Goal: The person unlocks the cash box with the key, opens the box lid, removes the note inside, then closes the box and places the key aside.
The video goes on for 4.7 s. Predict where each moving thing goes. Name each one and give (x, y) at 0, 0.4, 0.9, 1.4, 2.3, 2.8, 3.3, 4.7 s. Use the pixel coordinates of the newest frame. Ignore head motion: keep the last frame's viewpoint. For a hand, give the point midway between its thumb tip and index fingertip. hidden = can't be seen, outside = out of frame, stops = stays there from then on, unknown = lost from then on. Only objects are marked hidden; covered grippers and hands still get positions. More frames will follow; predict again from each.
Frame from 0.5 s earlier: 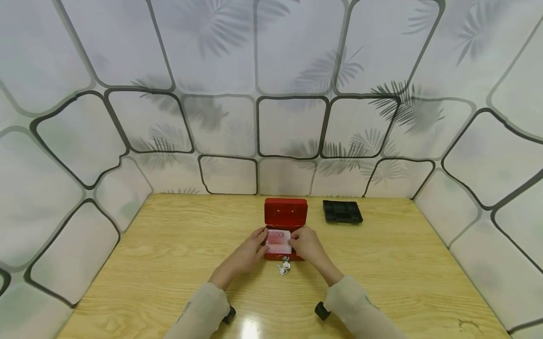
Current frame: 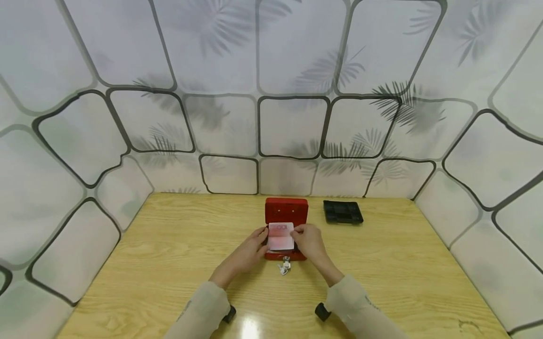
pink 100 banknote: (281, 236) (282, 233) (289, 225) (316, 220) (349, 235) (341, 242) (332, 244) (325, 243)
right hand: (291, 233) (293, 231) (301, 224) (329, 219) (361, 234) (351, 242) (344, 244) (336, 241)

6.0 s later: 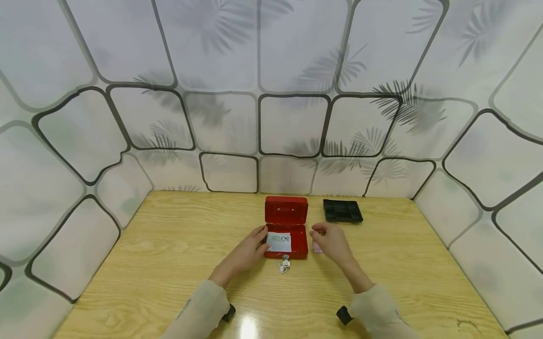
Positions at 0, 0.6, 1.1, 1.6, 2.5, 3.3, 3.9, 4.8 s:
blue-green 50 banknote: (279, 242) (279, 242) (279, 242) (278, 243) (278, 241) (278, 242) (278, 238) (294, 226)
right hand: (311, 231) (293, 237) (289, 245) (289, 249) (289, 238) (286, 240) (287, 232) (304, 220)

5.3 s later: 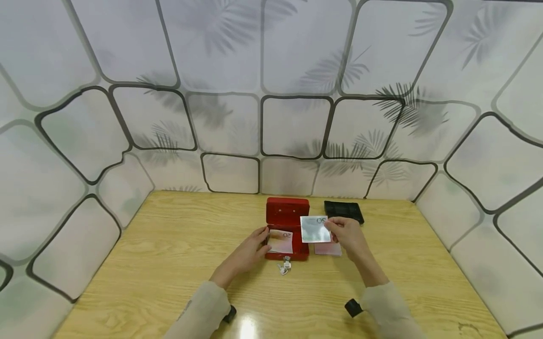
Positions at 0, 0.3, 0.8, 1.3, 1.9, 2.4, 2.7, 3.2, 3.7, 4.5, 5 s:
blue-green 50 banknote: (316, 229) (332, 229) (355, 232) (362, 237) (361, 243) stops
right hand: (324, 223) (340, 223) (363, 228) (370, 234) (370, 238) (369, 239) (369, 240) (368, 241) (368, 240) (322, 234) (302, 234)

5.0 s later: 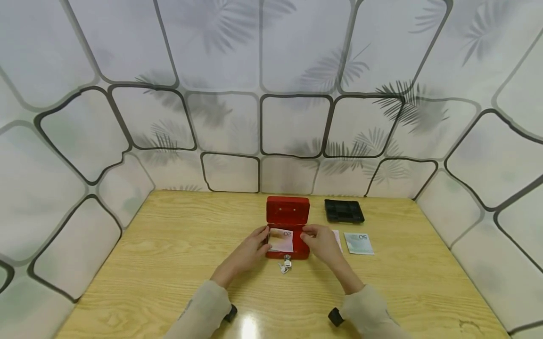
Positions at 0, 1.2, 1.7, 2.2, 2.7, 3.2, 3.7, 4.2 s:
orange-pink 20 banknote: (281, 240) (281, 240) (279, 240) (278, 239) (279, 238) (284, 232) (291, 228) (312, 224)
right hand: (302, 232) (290, 236) (288, 238) (284, 239) (285, 240) (292, 235) (300, 231) (321, 226)

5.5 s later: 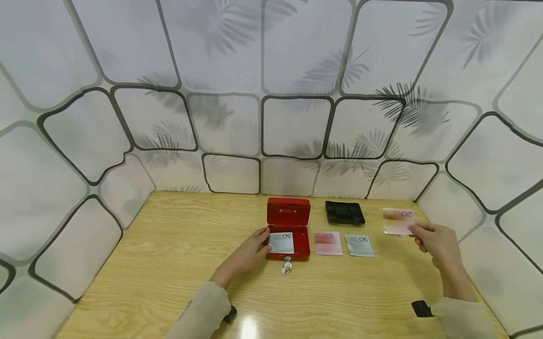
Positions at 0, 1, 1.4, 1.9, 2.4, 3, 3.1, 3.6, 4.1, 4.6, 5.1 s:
orange-pink 20 banknote: (399, 222) (396, 237) (390, 244) (391, 246) (390, 246) (394, 248) stops
right hand: (407, 227) (407, 244) (403, 247) (403, 247) (403, 248) (399, 238) (394, 236) (366, 234) (335, 235) (308, 235) (295, 238)

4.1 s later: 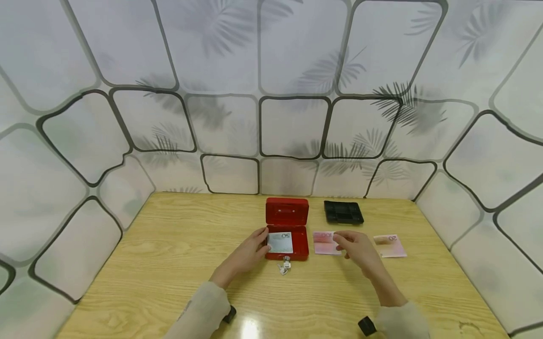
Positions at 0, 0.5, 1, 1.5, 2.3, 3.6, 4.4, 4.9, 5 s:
blue-green 50 banknote: (281, 242) (281, 242) (281, 242) (280, 243) (277, 240) (286, 232) (310, 222) (342, 227) (346, 229)
right hand: (333, 235) (306, 234) (294, 238) (287, 245) (282, 239) (293, 234) (317, 223) (349, 229) (354, 231)

